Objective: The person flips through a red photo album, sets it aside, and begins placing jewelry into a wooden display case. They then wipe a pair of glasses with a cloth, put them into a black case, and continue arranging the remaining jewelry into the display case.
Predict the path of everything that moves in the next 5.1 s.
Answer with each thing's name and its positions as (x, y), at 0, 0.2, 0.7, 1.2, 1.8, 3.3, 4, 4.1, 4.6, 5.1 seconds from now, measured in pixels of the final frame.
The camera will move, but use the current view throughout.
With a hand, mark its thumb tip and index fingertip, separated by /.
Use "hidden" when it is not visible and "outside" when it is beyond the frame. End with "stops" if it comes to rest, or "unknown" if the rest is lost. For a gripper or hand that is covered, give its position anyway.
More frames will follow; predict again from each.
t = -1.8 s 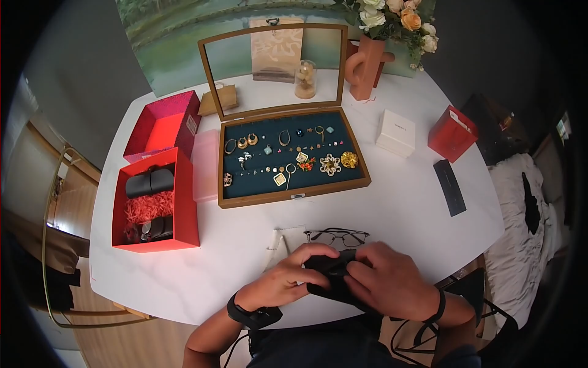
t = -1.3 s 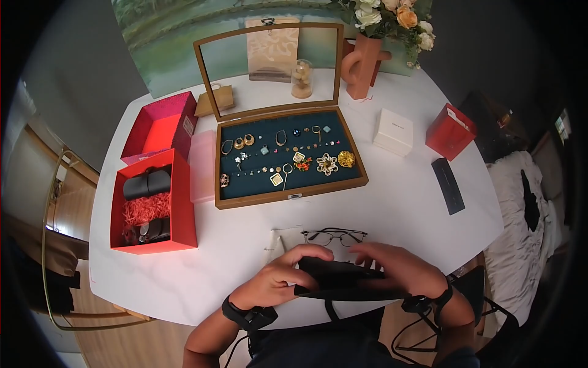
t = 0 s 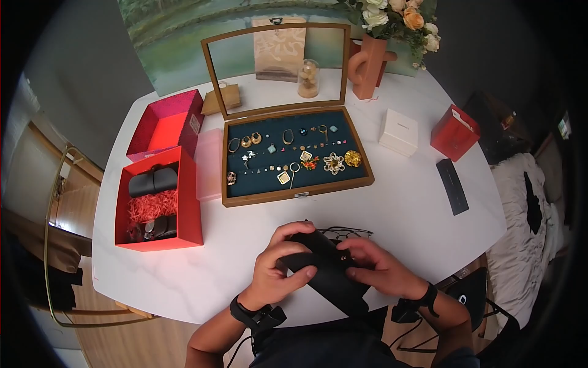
black leather flap glasses case: (328, 270) (326, 270) (347, 265) (342, 237) (315, 236) (425, 185) stops
thin dark-framed eyeglasses: (344, 233) (344, 233) (344, 233) (344, 233) (344, 233) (344, 233) (320, 231) (319, 234) (340, 217) (357, 203)
white cleaning cloth: (290, 239) (290, 239) (290, 239) (290, 239) (290, 239) (294, 239) (302, 227) (301, 222) (310, 209) (334, 227)
left hand: (316, 272)/(312, 257) (313, 266)/(310, 251) (312, 259)/(318, 232) (304, 276)/(323, 263) (321, 262)/(316, 263) (278, 249)/(281, 241) (301, 232)/(299, 226) (302, 233)/(300, 226) (313, 234)/(314, 226) (339, 256)/(344, 246)
right hand: (348, 272)/(338, 244) (345, 286)/(336, 239) (361, 301)/(343, 239) (346, 270)/(349, 223) (329, 271)/(334, 227) (404, 209)/(406, 193) (316, 244)/(321, 240) (315, 245)/(319, 241) (329, 230)/(322, 230) (343, 217)/(325, 215)

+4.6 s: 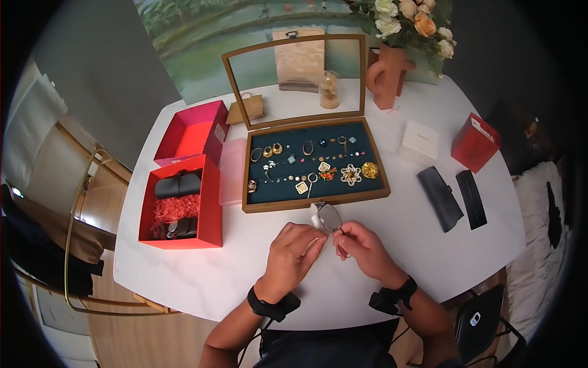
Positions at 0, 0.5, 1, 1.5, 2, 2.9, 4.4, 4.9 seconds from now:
thin dark-framed eyeglasses: (334, 229) (348, 216) (351, 244) (366, 225) (342, 251) (350, 232) (362, 234) (313, 224)
white cleaning cloth: (320, 219) (346, 238) (336, 248) (302, 228) (327, 238) (345, 244) (320, 247) (320, 247)
left hand: (322, 243)/(322, 236) (347, 265)/(352, 256) (328, 244)/(329, 237) (284, 227)/(285, 220) (320, 231)/(322, 223) (342, 265)/(348, 258) (338, 251)/(343, 252) (317, 230)/(324, 228)
right hand: (338, 240)/(333, 240) (353, 228)/(336, 225) (356, 225)/(356, 228) (362, 219)/(358, 227) (334, 247)/(328, 267) (344, 230)/(331, 227) (459, 190)/(469, 164) (475, 206)/(484, 192)

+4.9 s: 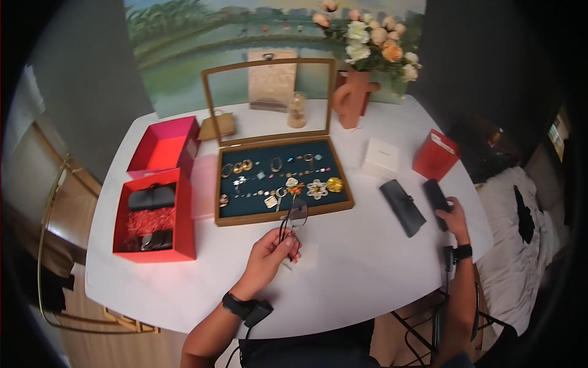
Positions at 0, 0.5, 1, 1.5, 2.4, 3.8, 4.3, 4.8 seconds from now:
thin dark-framed eyeglasses: (292, 226) (265, 214) (263, 214) (251, 212) (252, 214) (317, 274) (323, 282) (323, 279)
black rectangular hard glasses case: (438, 204) (333, 266) (300, 271) (296, 264) (300, 268) (323, 262) stops
left hand: (289, 239)/(296, 237) (266, 228)/(272, 221) (261, 226)/(267, 222) (253, 226)/(257, 219) (254, 228)/(254, 217) (303, 280)/(305, 269) (308, 282)/(311, 275) (305, 283)/(308, 278)
right hand: (438, 212)/(446, 199) (349, 276)/(335, 252) (309, 286)/(295, 265) (306, 270)/(291, 260) (316, 260)/(299, 268) (333, 256)/(320, 246) stops

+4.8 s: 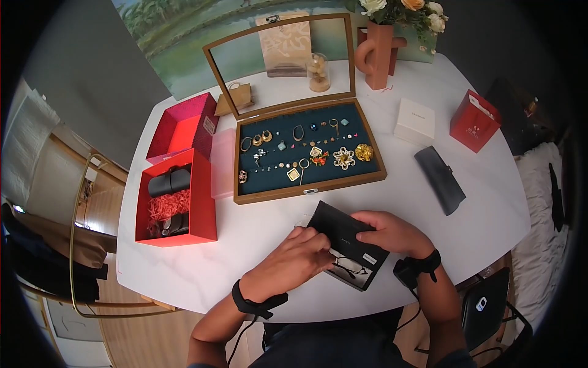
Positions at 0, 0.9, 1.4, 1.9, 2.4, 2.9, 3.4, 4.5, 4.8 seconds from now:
thin dark-framed eyeglasses: (345, 265) (357, 230) (357, 227) (333, 251) (342, 261) (342, 261) hidden hidden hidden
black rectangular hard glasses case: (347, 247) (356, 240) (348, 249) (348, 245) (349, 248) (344, 259) (328, 253) (448, 166) (461, 168)
left hand: (325, 268)/(329, 262) (336, 237)/(338, 226) (317, 264)/(324, 252) (315, 264)/(313, 254) (316, 264)/(312, 253) (307, 260)/(303, 245) (293, 235)/(296, 227) (308, 253)/(310, 237) (305, 253)/(310, 237)
right hand: (358, 238)/(344, 227) (355, 239)/(350, 221) (352, 227)/(346, 209) (340, 265)/(332, 243) (366, 228)/(370, 209) (363, 265)/(356, 250) (340, 273)/(329, 236) (448, 198)/(453, 150) (465, 181)/(469, 153)

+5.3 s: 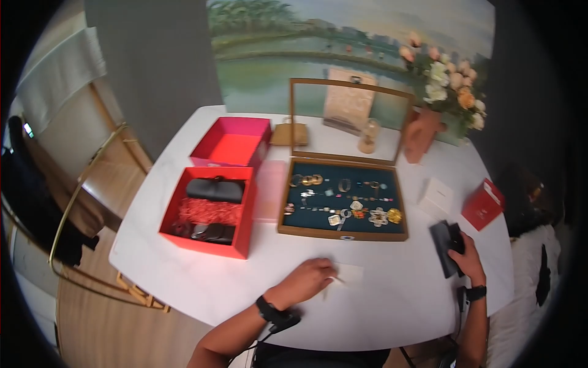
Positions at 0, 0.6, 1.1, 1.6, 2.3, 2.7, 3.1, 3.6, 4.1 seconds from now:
white cleaning cloth: (345, 277) (289, 246) (271, 235) (266, 236) stops
round gold brooch: (394, 216) (394, 216) (394, 216) (394, 216) (391, 215) (393, 206) (383, 260) (368, 266) (368, 266)
left hand: (331, 281)/(334, 275) (279, 263)/(280, 257) (271, 251)/(271, 238) (308, 252)/(307, 240) (323, 259)/(325, 261) stops
right hand: (451, 254)/(462, 232) (367, 292)/(364, 281) (370, 277)/(363, 279) (369, 276)/(364, 271) (396, 224)/(388, 210) (398, 215)/(393, 201) (391, 271)/(387, 257) (379, 226)/(379, 206) (380, 221)/(378, 201)

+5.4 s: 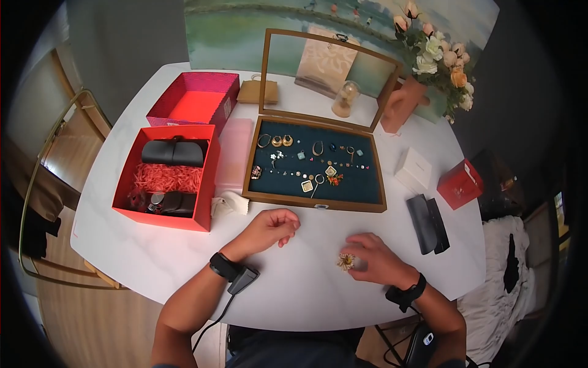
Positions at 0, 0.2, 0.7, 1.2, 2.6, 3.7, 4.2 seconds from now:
orange and gold brooch: (335, 179) (335, 179) (340, 173) (317, 259) stops
ring-headed metal pin: (317, 184) (317, 184) (317, 184) (317, 184) (323, 197) (332, 193) (339, 185)
right hand: (353, 269)/(346, 250) (352, 236)/(350, 215) (339, 178)/(338, 170) (321, 263)/(322, 256) (333, 198)/(332, 190) (338, 190)/(335, 188) (342, 176)/(338, 172)

